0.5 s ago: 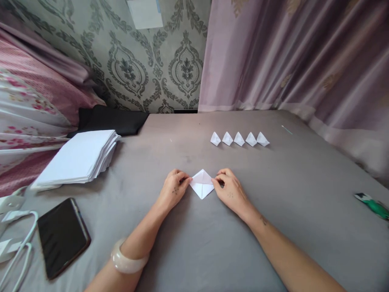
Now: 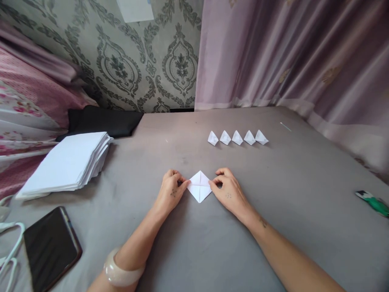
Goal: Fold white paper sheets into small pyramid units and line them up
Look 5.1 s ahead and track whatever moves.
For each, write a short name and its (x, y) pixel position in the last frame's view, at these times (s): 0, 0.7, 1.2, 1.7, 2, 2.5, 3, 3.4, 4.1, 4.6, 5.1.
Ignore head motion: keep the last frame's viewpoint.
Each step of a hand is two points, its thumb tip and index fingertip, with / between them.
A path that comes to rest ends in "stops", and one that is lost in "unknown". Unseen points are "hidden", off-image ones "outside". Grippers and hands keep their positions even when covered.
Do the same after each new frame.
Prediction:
folded white paper piece: (200, 187) (199, 186) (199, 186) (201, 186) (202, 186) (197, 186) (200, 186) (200, 189) (197, 173) (200, 179) (199, 181)
left hand: (188, 181)/(186, 184) (181, 174)/(185, 181) (186, 181)/(185, 184) (187, 187)/(204, 180) (187, 187)/(205, 182) (186, 180)/(186, 179) (190, 184)/(187, 184) (191, 189)/(192, 180) (198, 184)/(196, 173) (190, 183)/(194, 181) (192, 189)/(198, 189)
right hand: (212, 181)/(212, 188) (211, 181)/(212, 187) (212, 181)/(213, 188) (214, 182)/(217, 183) (219, 178)/(215, 174) (201, 190)/(194, 182) (201, 183)/(198, 168) (201, 185)/(198, 167) (208, 176)/(210, 175) (207, 181)/(208, 169) (210, 187)/(203, 188)

